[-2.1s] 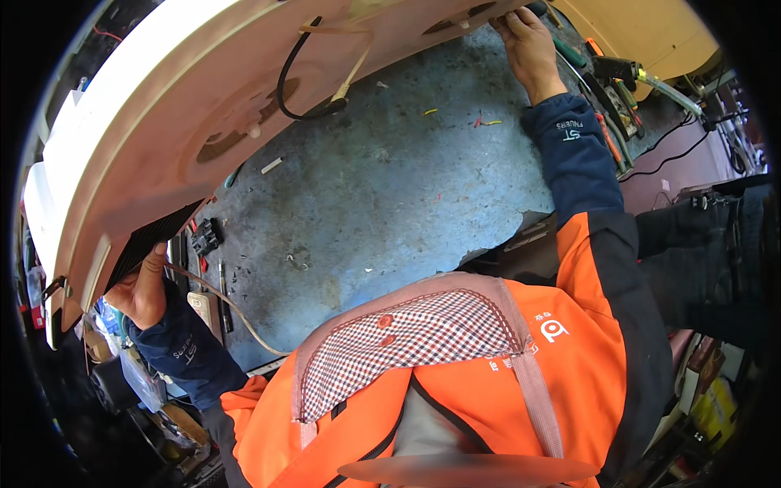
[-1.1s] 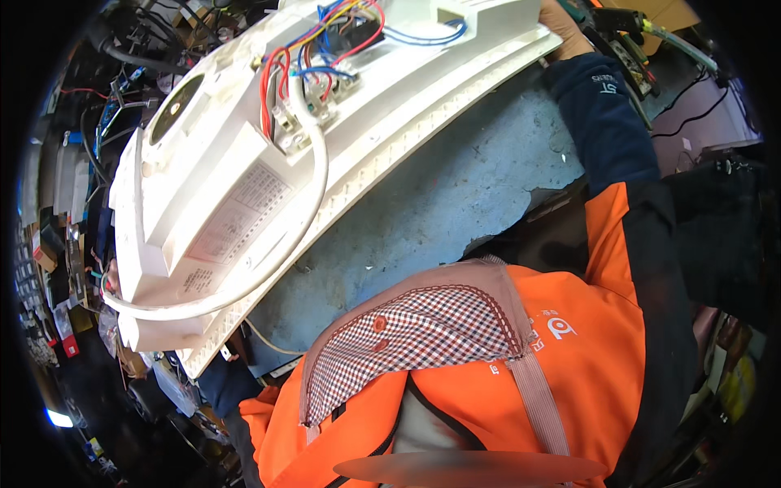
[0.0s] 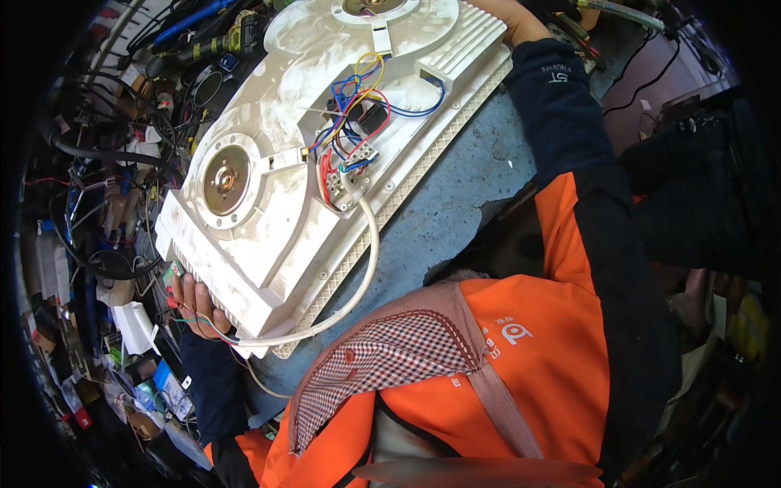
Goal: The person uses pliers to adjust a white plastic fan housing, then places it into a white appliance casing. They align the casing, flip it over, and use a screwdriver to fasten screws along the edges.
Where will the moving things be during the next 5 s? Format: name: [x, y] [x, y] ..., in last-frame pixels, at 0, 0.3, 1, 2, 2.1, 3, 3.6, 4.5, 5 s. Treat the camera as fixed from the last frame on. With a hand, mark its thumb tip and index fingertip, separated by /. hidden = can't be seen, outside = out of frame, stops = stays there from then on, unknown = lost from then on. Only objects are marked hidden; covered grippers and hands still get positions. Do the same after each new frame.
left hand: [222, 314]/[209, 298] [216, 311]/[194, 284] [221, 355]/[222, 334] [203, 361]/[190, 353] [208, 356]/[197, 349] [230, 372]/[222, 368] [243, 360]/[233, 350] [240, 351]/[237, 350] [242, 358]/[238, 357]
right hand: [440, 7]/outside [441, 7]/outside [665, 50]/[662, 26] [558, 66]/[561, 58] [559, 65]/[562, 56] [507, 115]/[503, 101] [474, 125]/[470, 114] [486, 13]/[487, 13] outside

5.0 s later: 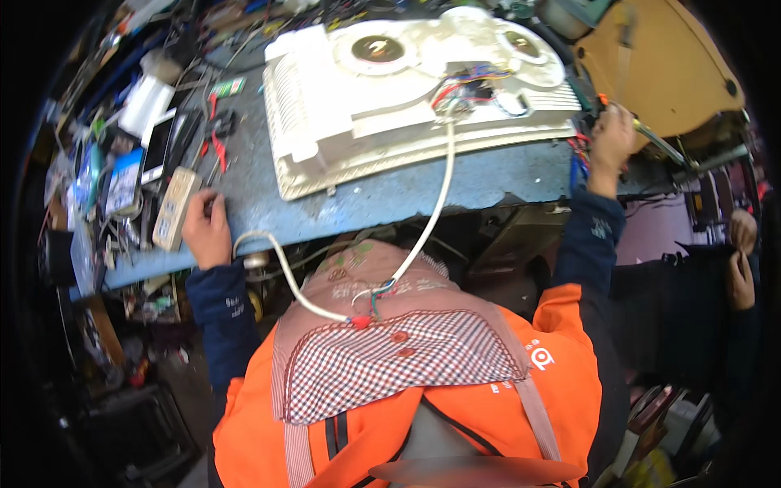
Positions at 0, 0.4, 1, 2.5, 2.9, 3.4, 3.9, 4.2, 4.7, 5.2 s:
white plastic fan appliance casing: [417, 98] [417, 98] [417, 98] [411, 92] [412, 90] [392, 88] [395, 108] [391, 108] [393, 105] [398, 87]
long screwdriver with black and yellow handle: [624, 61] [571, 180] [443, 183] [459, 184] [449, 160] [343, 78] [282, 82] [264, 92] [269, 90] [289, 89]
small metal screw: hidden hidden [306, 222] [322, 225] [311, 212] [260, 181] [253, 183] [257, 181] [263, 180] [257, 184]
left hand: [216, 198]/[213, 194] [264, 195]/[259, 179] [309, 232]/[303, 202] [293, 158]/[296, 153] [288, 162]/[299, 158] [294, 171]/[306, 155] stops
right hand: [608, 103]/[605, 99] [550, 168]/[535, 142] [415, 187]/[406, 167] [432, 182]/[428, 169] [416, 161]/[410, 148] [308, 110]/[301, 95] [268, 126]/[256, 117] [257, 118]/[252, 115] [256, 125]/[253, 108] [266, 138]/[266, 123]

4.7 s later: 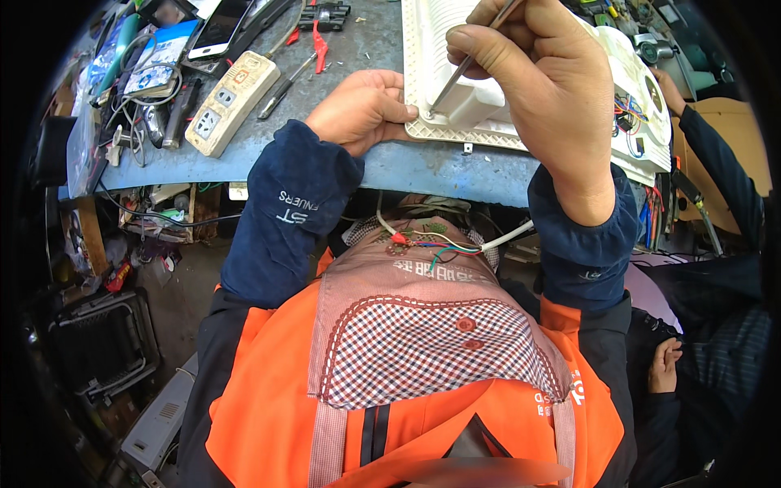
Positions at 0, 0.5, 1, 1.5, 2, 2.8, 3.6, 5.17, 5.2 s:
white plastic fan appliance casing: [519, 79] [531, 65] [528, 69] [531, 70] [545, 68] [538, 71] [570, 85] [560, 83] [559, 82]
long screwdriver with black and yellow handle: [503, 15] [533, 34] [578, 40] [558, 46] [497, 39] [562, 40] [498, 28] [533, 63] [534, 62]
right hand: [456, 41]/[463, 18] [462, 65]/[471, 47] [499, 46]/[508, 25] [483, 63]/[485, 35] [462, 75]/[456, 38] [504, 59]/[508, 40] [456, 79]/[478, 65] [467, 83]/[467, 56] [467, 83]/[466, 56]

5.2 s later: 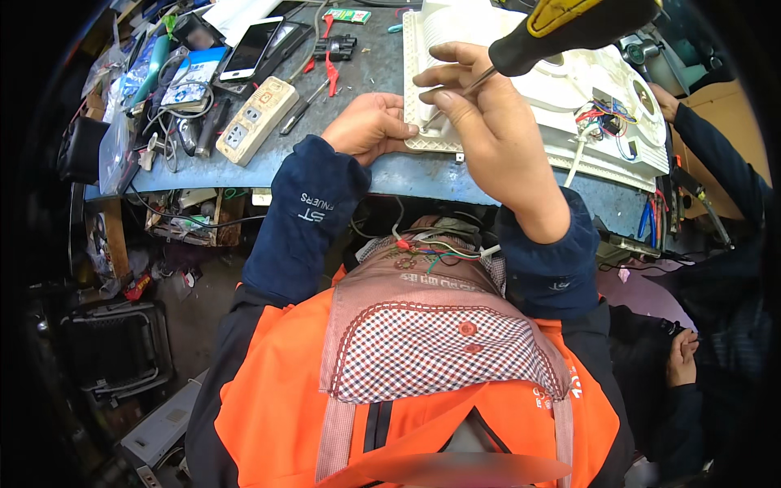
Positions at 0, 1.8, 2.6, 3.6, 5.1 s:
long screwdriver with black and yellow handle: [497, 67] [444, 68] [396, 151] outside hidden
left hand: [415, 130]/[423, 116] [411, 130]/[424, 118] [435, 175]/[439, 151] outside [313, 70]/[303, 70]
right hand: [444, 93]/[441, 71] [426, 104]/[433, 101] [428, 209]/[422, 181] [569, 186]/[569, 181] [589, 187]/[584, 180]

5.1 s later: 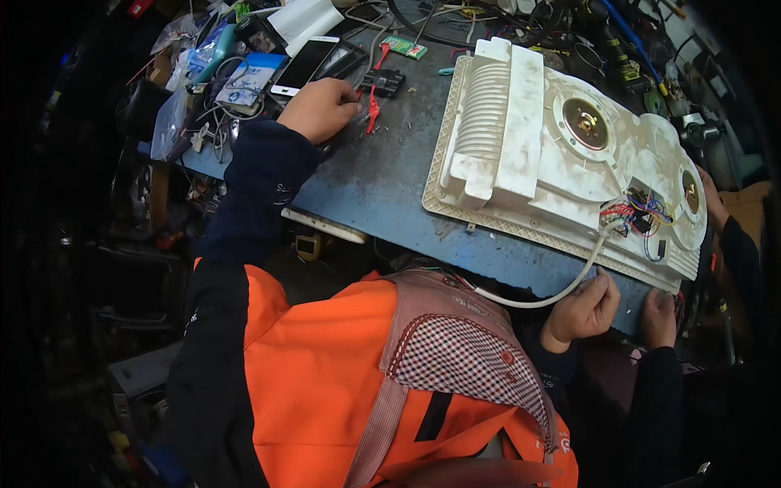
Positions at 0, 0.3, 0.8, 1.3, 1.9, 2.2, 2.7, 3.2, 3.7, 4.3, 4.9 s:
white plastic fan appliance casing: [576, 165] [576, 165] [576, 165] [576, 165] [576, 165] [576, 165] [576, 165] [576, 165] [576, 165] [576, 165] [548, 184]
long screwdriver with black and yellow handle: hidden hidden hidden [376, 69] [509, 247] [656, 340] [580, 242] [626, 275] [657, 114] [564, 32] [524, 56]
small metal screw: hidden hidden hidden hidden hidden hidden hidden [398, 103] [452, 85] [448, 83] [443, 93]
left hand: [357, 102]/[349, 98] [377, 98]/[374, 94] [422, 36]/[411, 31] [372, 78]/[376, 88] [407, 208]/[413, 188] [363, 112]/[363, 104] [362, 136]/[364, 123] [390, 110]/[390, 108] [438, 96]/[451, 85] [440, 93]/[439, 76] [460, 114]/[468, 110]
right hand: [603, 278]/[600, 269] [593, 266]/[592, 260] [595, 260]/[594, 256] [596, 268]/[595, 262] [444, 254]/[440, 236] [553, 301]/[556, 254] [538, 264]/[531, 249] [591, 278]/[588, 244] [612, 89]/[614, 72] [526, 50]/[523, 34] [479, 80]/[479, 75]

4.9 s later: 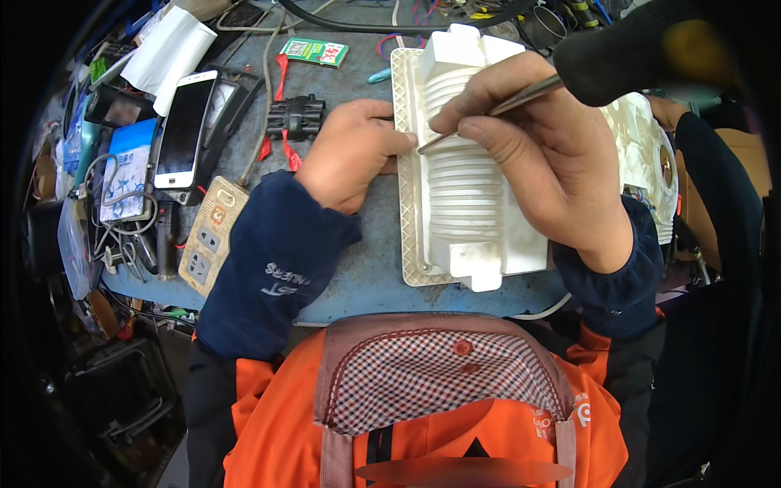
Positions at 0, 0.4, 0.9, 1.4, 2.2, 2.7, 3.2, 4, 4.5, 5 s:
white plastic fan appliance casing: [519, 177] [529, 168] [530, 172] [529, 174] [527, 176] [525, 169] [519, 169] [516, 170] [529, 189] [510, 195]
long screwdriver with black and yellow handle: [549, 85] [575, 96] [559, 95] [545, 91] [542, 100] [554, 90] [558, 94] [553, 82] [513, 88] [506, 78]
small metal screw: [420, 151] [413, 161] [421, 159] [421, 158] [421, 157] [416, 160] [412, 162] [416, 162] [421, 168] [419, 172]
left hand: [418, 136]/[422, 121] [414, 138]/[412, 112] [410, 142]/[408, 114] [414, 141]/[408, 115] [413, 141]/[410, 116] [416, 143]/[412, 117] [417, 140]/[411, 114] [419, 141]/[415, 116] [404, 118]/[412, 112] [285, 175]/[286, 154]
right hand: [475, 123]/[474, 113] [490, 128]/[469, 77] [486, 129]/[467, 84] [473, 131]/[468, 86] [482, 135]/[465, 85] [475, 126]/[460, 100] [492, 127]/[474, 110] [476, 119]/[467, 98] [452, 123]/[445, 109] [474, 114]/[462, 82]

